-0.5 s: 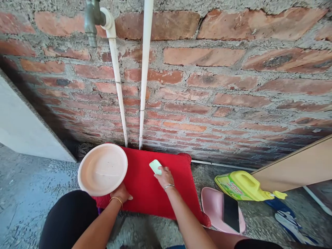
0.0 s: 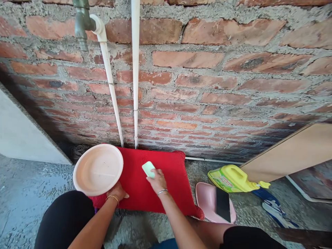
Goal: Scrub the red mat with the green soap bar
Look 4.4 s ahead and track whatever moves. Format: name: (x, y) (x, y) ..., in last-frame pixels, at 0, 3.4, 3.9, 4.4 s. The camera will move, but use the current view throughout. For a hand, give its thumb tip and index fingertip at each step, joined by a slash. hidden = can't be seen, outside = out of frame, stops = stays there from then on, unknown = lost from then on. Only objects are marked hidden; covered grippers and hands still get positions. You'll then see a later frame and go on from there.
pale green bar-shaped scrubber: (149, 169) (199, 213) (184, 200) (184, 203)
right hand: (149, 178)/(150, 171) (197, 211)/(200, 213) (183, 210)/(186, 199) (187, 221)/(185, 200)

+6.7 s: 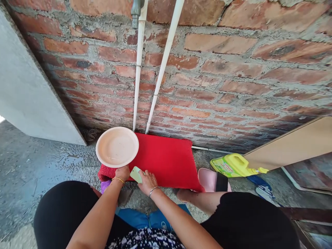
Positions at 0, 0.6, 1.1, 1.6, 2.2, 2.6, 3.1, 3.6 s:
pale green bar-shaped scrubber: (137, 175) (176, 178) (136, 171) (142, 166) (192, 172) (156, 167) (193, 170) (160, 162)
left hand: (127, 170)/(128, 164) (131, 172)/(132, 168) (125, 173)/(126, 168) (132, 174)/(129, 165) (139, 175)/(134, 161) (139, 178)/(134, 160) stops
right hand: (140, 184)/(139, 173) (179, 186)/(176, 173) (140, 181)/(138, 168) (143, 175)/(143, 164) (189, 177)/(193, 170) (157, 176)/(157, 165) (190, 174)/(195, 170) (160, 169)/(161, 161)

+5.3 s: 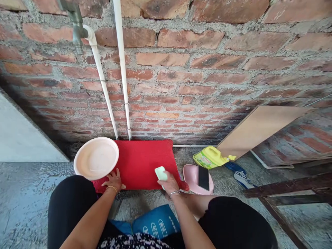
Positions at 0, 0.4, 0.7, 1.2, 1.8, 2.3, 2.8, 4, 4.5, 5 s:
pale green bar-shaped scrubber: (161, 174) (164, 176) (167, 179) (145, 163) (132, 153) (134, 152) (169, 152) (168, 151) (150, 151) (156, 148)

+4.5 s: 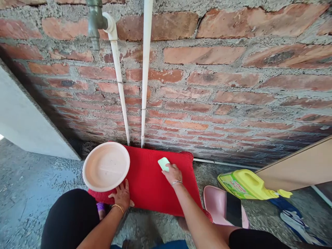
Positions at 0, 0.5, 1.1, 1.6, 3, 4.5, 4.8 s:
pale green bar-shaped scrubber: (164, 165) (173, 162) (148, 152) hidden (183, 175) hidden hidden
right hand: (164, 171)/(166, 166) (168, 165)/(172, 164) (148, 158)/(149, 153) unknown

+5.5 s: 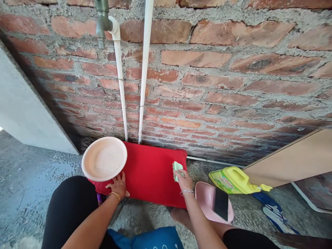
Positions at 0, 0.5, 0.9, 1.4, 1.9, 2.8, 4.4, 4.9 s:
pale green bar-shaped scrubber: (178, 170) (139, 172) (191, 183) (134, 177) (184, 185) (183, 191) (172, 194) (190, 201)
right hand: (169, 171)/(171, 170) (141, 181)/(141, 174) (184, 183)/(187, 182) (134, 187)/(136, 177) (180, 191)/(184, 185) (181, 199)/(182, 191) (177, 203)/(175, 195) (193, 204)/(188, 199)

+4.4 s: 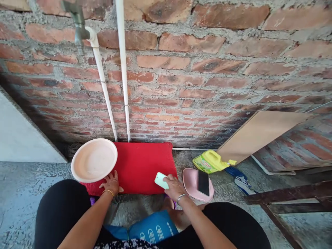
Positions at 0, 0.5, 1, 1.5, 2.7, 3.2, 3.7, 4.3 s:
pale green bar-shaped scrubber: (162, 181) (177, 183) (158, 178) (129, 183) (145, 174) (147, 172) (163, 172) (177, 175)
left hand: (120, 189)/(115, 170) (120, 188)/(114, 170) (116, 188)/(113, 174) (104, 186)/(106, 184) (113, 192)/(108, 184) (113, 192)/(109, 185) (113, 192)/(109, 186) (113, 192)/(111, 187)
right hand: (166, 188)/(165, 181) (179, 185)/(176, 182) (160, 176)/(160, 173) (135, 189)/(130, 183) (149, 181)/(147, 175) (153, 180)/(148, 172) (168, 182)/(165, 172) (184, 185)/(179, 174)

